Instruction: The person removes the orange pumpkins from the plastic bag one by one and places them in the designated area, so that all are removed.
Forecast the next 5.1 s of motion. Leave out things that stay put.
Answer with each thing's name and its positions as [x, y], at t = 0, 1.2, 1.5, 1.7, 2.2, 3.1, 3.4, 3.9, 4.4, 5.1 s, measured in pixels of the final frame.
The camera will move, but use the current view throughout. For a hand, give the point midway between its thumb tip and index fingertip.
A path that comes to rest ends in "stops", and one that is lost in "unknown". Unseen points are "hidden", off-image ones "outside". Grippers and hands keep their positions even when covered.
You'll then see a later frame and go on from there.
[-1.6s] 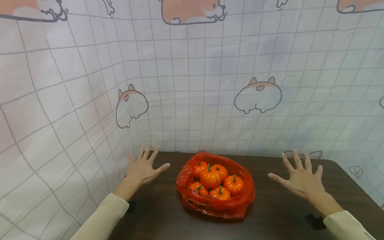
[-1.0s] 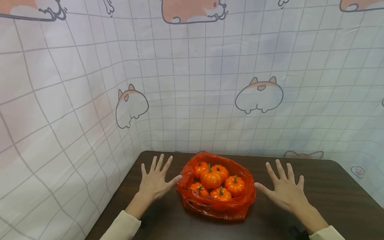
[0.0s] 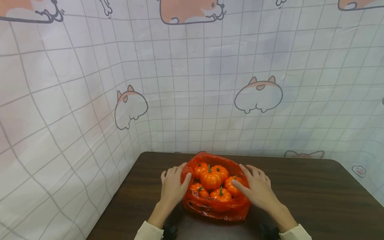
small orange pumpkin: [211, 179] [211, 179] [211, 179] [210, 178] [211, 178] [214, 176] [217, 174] [221, 172] [227, 166] [247, 159]
right hand: [234, 170] [213, 172] [212, 173] [211, 174] [212, 174] [215, 171] [217, 170] [222, 168] [228, 164] [247, 158]

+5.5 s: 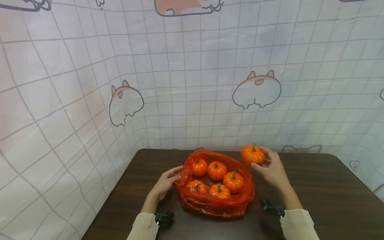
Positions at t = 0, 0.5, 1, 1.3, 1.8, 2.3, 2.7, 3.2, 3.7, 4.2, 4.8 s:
small orange pumpkin: [253, 156] [257, 162] [260, 168] stops
right hand: [252, 154] [256, 160] [260, 166] [260, 167] [259, 166] [259, 165] [259, 166] [260, 166] [264, 163] [265, 155] [254, 153]

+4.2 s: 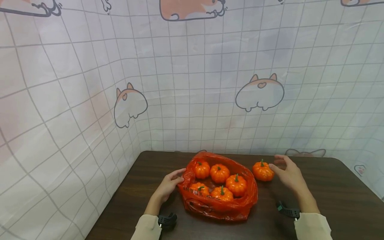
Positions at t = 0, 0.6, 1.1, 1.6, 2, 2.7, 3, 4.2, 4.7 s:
right hand: [268, 158] [257, 156] [245, 160] [236, 169] [234, 173] [234, 178] [233, 179] [233, 176] [233, 173]

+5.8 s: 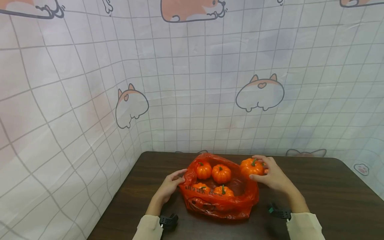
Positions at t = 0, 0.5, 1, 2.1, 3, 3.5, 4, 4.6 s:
small orange pumpkin: [252, 169] [263, 164] [277, 165] [287, 176] stops
right hand: [248, 164] [258, 161] [272, 160] [283, 170] stops

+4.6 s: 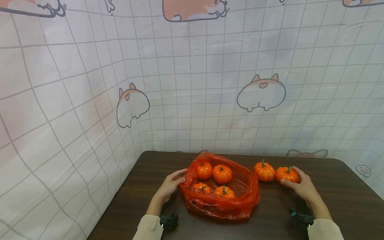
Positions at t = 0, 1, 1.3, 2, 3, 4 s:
right hand: [284, 170] [284, 159] [275, 155] [248, 160] [226, 180] [225, 187]

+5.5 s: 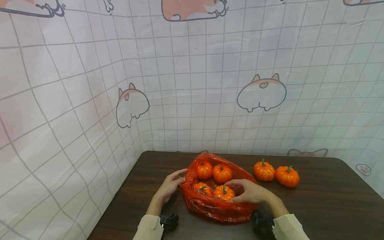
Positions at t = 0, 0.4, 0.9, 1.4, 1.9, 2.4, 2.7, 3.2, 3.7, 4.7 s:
small orange pumpkin: [224, 195] [224, 192] [226, 187] [227, 183] [229, 180] [232, 178] [235, 175] [240, 173] [247, 170] [269, 176]
right hand: [225, 189] [226, 187] [227, 182] [229, 177] [231, 175] [234, 172] [237, 170] [242, 167] [249, 165] [270, 170]

